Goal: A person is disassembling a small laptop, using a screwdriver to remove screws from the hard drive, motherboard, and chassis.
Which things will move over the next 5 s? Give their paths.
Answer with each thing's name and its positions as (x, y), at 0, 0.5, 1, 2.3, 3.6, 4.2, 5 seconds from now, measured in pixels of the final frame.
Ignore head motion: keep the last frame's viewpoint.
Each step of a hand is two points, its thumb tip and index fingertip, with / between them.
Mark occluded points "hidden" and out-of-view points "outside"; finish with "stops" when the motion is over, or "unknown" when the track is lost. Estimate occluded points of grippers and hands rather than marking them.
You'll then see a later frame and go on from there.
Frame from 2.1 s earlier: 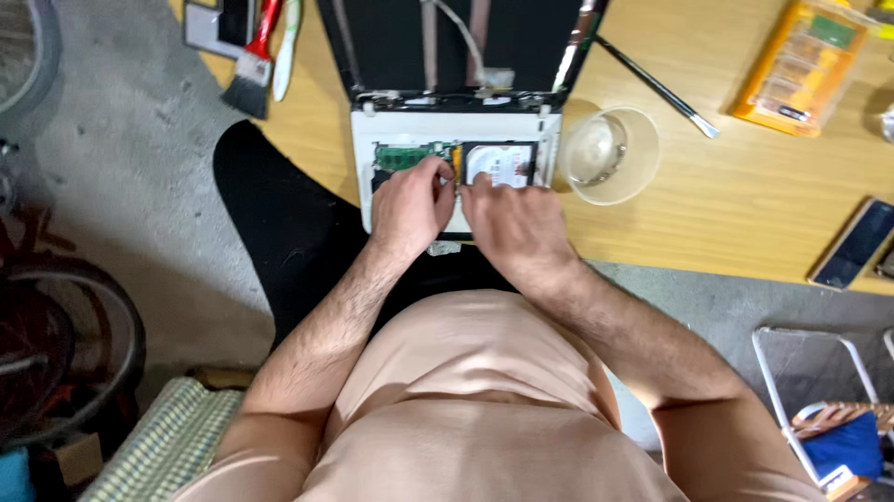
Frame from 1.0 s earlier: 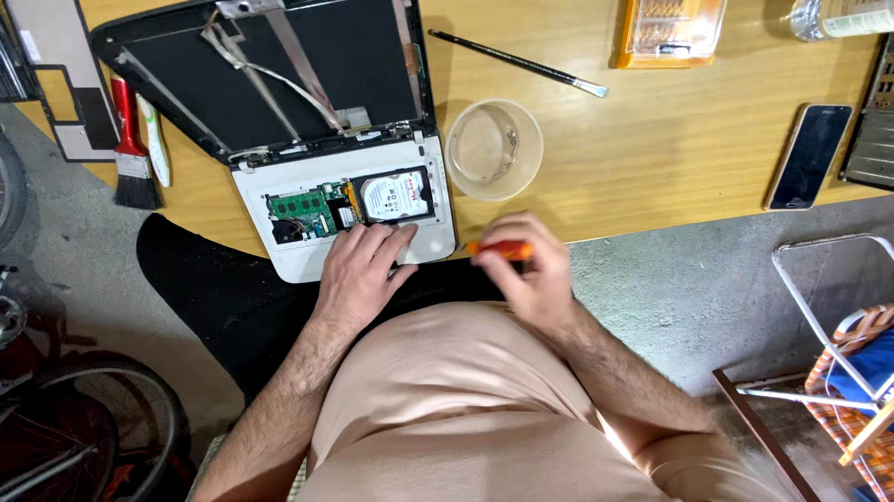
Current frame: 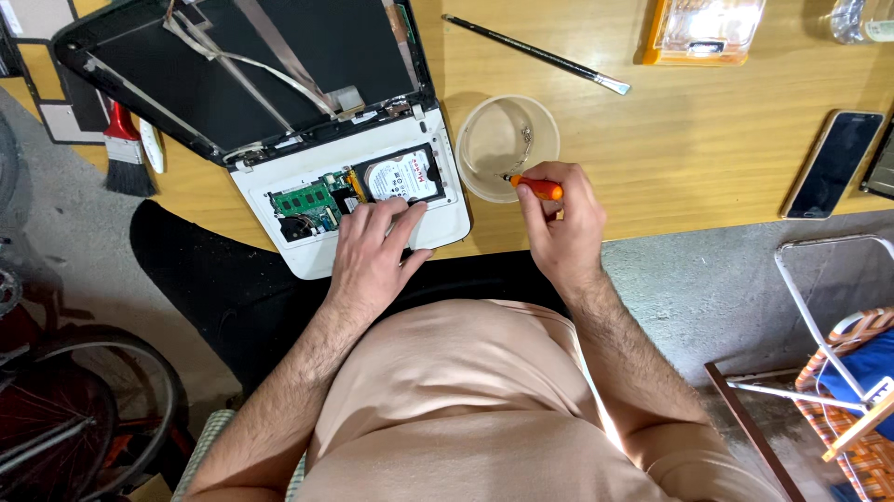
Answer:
orange-red screwdriver: (534, 185) (551, 202) (492, 232) (478, 244) (465, 158) (459, 217) (474, 190)
clear plastic cup of screws: (507, 148) (507, 148) (507, 148) (507, 148) (507, 148) (510, 141) (525, 126)
left hand: (426, 251)/(422, 205) (436, 244)/(427, 221) (431, 250)/(432, 239) (423, 241)/(419, 242) (452, 225)/(446, 172) (441, 234)/(433, 206) (444, 227)/(444, 188)
right hand: (523, 183)/(531, 177) (558, 192)/(557, 191) (494, 225)/(497, 221) (466, 245)/(482, 234) (447, 159)/(454, 146) (449, 221)/(460, 211) (464, 194)/(476, 187)

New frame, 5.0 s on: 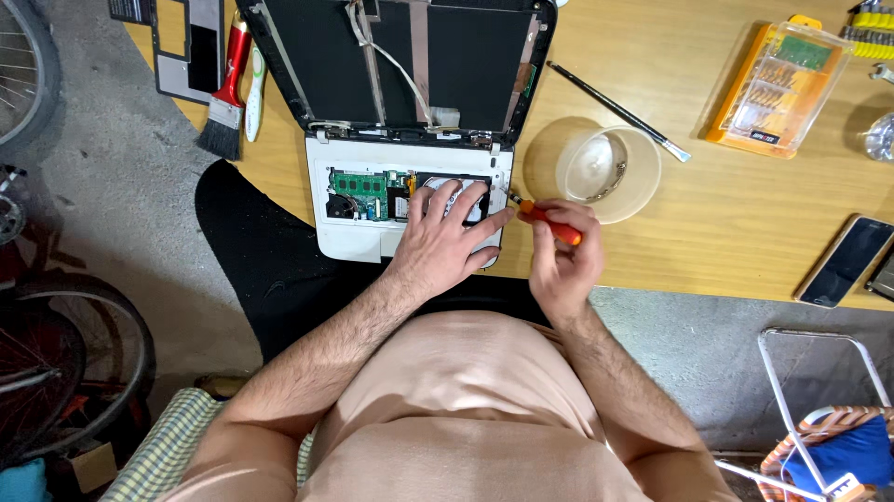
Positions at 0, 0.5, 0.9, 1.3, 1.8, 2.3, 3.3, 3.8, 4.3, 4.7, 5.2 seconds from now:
orange-red screwdriver: (546, 220) (537, 206) (540, 202) (527, 199) (513, 190) (511, 192) (504, 186) (502, 189) stops
left hand: (498, 248)/(508, 212) (491, 239)/(497, 202) (490, 230)/(492, 189) (498, 230)/(499, 184) (496, 232)/(494, 186) (495, 244)/(494, 191) stops
right hand: (537, 222)/(548, 218) (529, 205)/(544, 202) (526, 199)/(541, 196) (515, 196)/(522, 194) (517, 192)/(535, 202) (511, 190)/(540, 198) (507, 183)/(523, 194) (510, 187)/(523, 191) (513, 187)/(527, 195) (508, 188)/(539, 202) (513, 189)/(533, 205)

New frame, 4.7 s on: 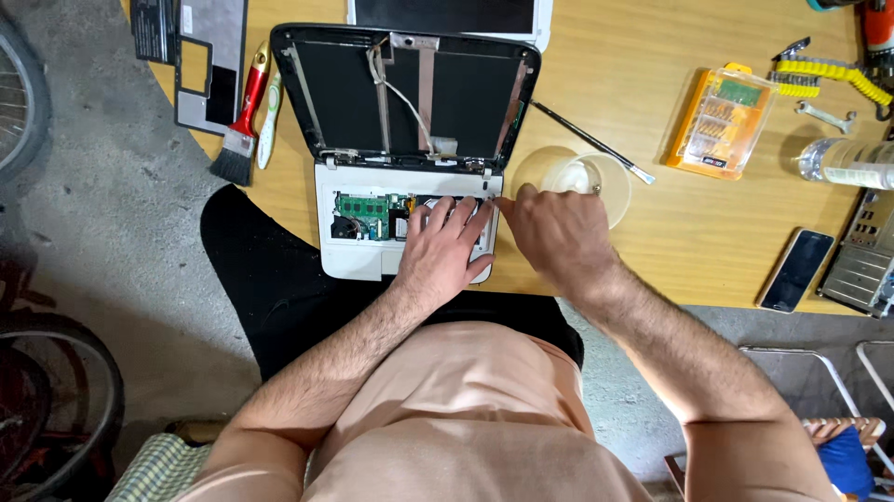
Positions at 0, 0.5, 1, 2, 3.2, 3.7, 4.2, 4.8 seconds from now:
orange-red screwdriver: (500, 204) (505, 205) (504, 205) (504, 205) (503, 201) (503, 201) (528, 247) (596, 286)
left hand: (489, 258)/(489, 205) (489, 258)/(490, 206) (491, 258)/(490, 204) (491, 259)/(489, 206) (491, 259)/(490, 207) (491, 260)/(489, 206) (494, 259)/(491, 204) (508, 250)/(496, 212)
right hand: (504, 202)/(531, 215) (509, 202)/(526, 217) (504, 200)/(524, 212) (506, 204)/(525, 208) (501, 196)/(519, 206) (500, 192)/(527, 210) (516, 247)/(526, 243) (596, 283)/(591, 276)

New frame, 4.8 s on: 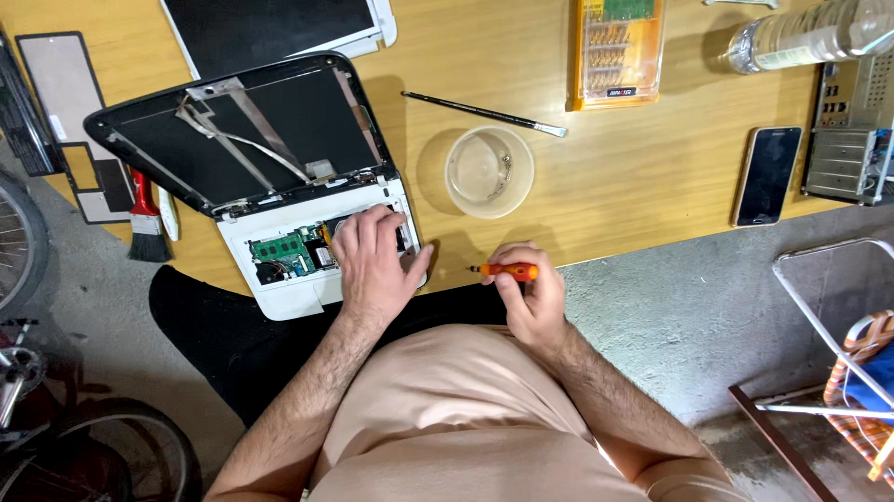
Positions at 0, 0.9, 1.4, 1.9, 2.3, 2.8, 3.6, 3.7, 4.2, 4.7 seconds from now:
orange-red screwdriver: (506, 271) (556, 210) (549, 207) (546, 200) (540, 200) (528, 200) (531, 194) (539, 193) (557, 188) (558, 191)
left hand: (431, 251)/(404, 217) (506, 224)/(455, 137) (506, 225)/(459, 137) (508, 223)/(461, 135) (508, 223)/(462, 136) (506, 224)/(463, 137) (505, 225)/(462, 137) (505, 225)/(462, 137) (506, 224)/(464, 138) (512, 225)/(474, 150)
right hand: (502, 269)/(500, 261) (555, 210)/(558, 204) (548, 207)/(553, 200) (540, 201)/(548, 193) (527, 203)/(536, 199) (514, 196)/(521, 194) (521, 194)/(527, 190) (531, 191)/(538, 188) (557, 182)/(564, 180) (568, 191)/(571, 181)

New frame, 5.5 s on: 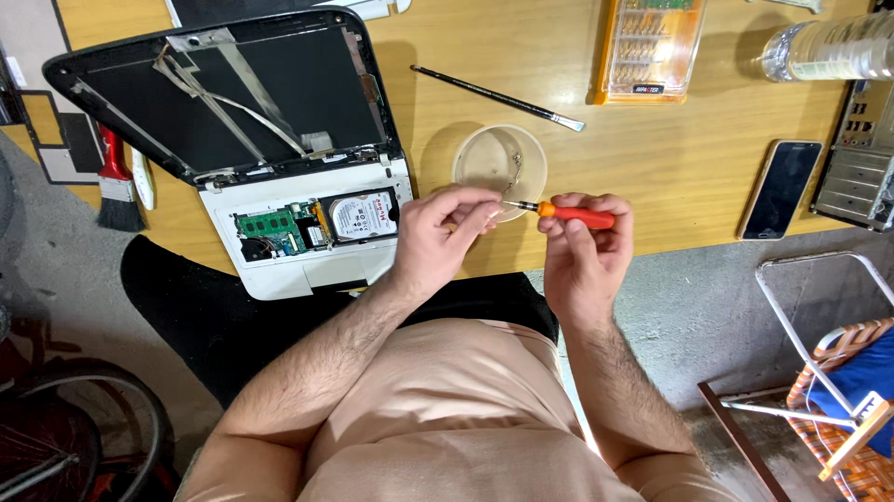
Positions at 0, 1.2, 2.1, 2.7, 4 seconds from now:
orange-red screwdriver: (566, 213) (559, 232) (319, 270) (285, 251) (355, 250)
left hand: (497, 209)/(500, 197) (494, 222)/(489, 215) (289, 280)/(234, 263) (283, 283)/(214, 247) (290, 281)/(254, 243)
right hand: (574, 222)/(594, 210) (555, 234)/(576, 223) (316, 272)/(322, 255) (278, 253)/(281, 242) (347, 250)/(356, 235)

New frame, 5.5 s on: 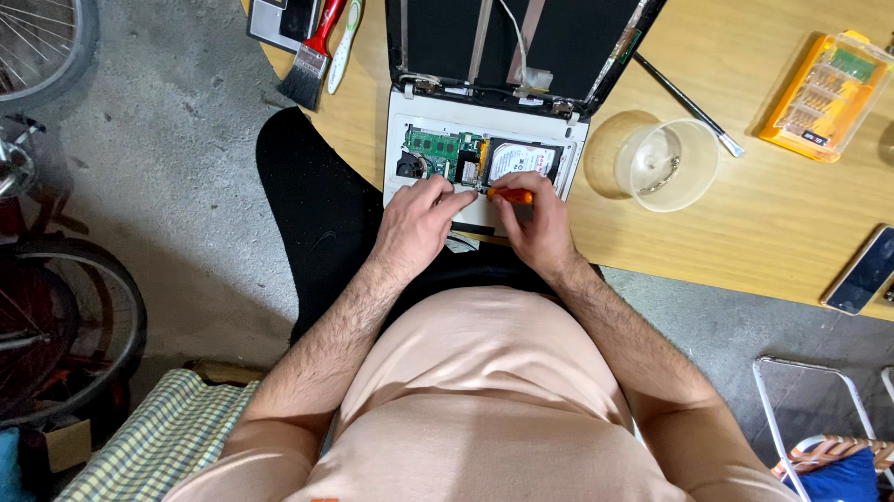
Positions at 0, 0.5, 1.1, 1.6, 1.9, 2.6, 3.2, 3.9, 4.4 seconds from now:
orange-red screwdriver: (508, 194) (509, 194) (491, 193) (488, 192) (490, 192) (492, 195) (489, 197) (487, 192) (488, 189)
left hand: (446, 210)/(470, 198) (448, 210)/(469, 203) (454, 206)/(474, 199) (450, 209)/(471, 198) (452, 210)/(472, 198) (448, 206)/(467, 184) (476, 207)/(472, 181) stops

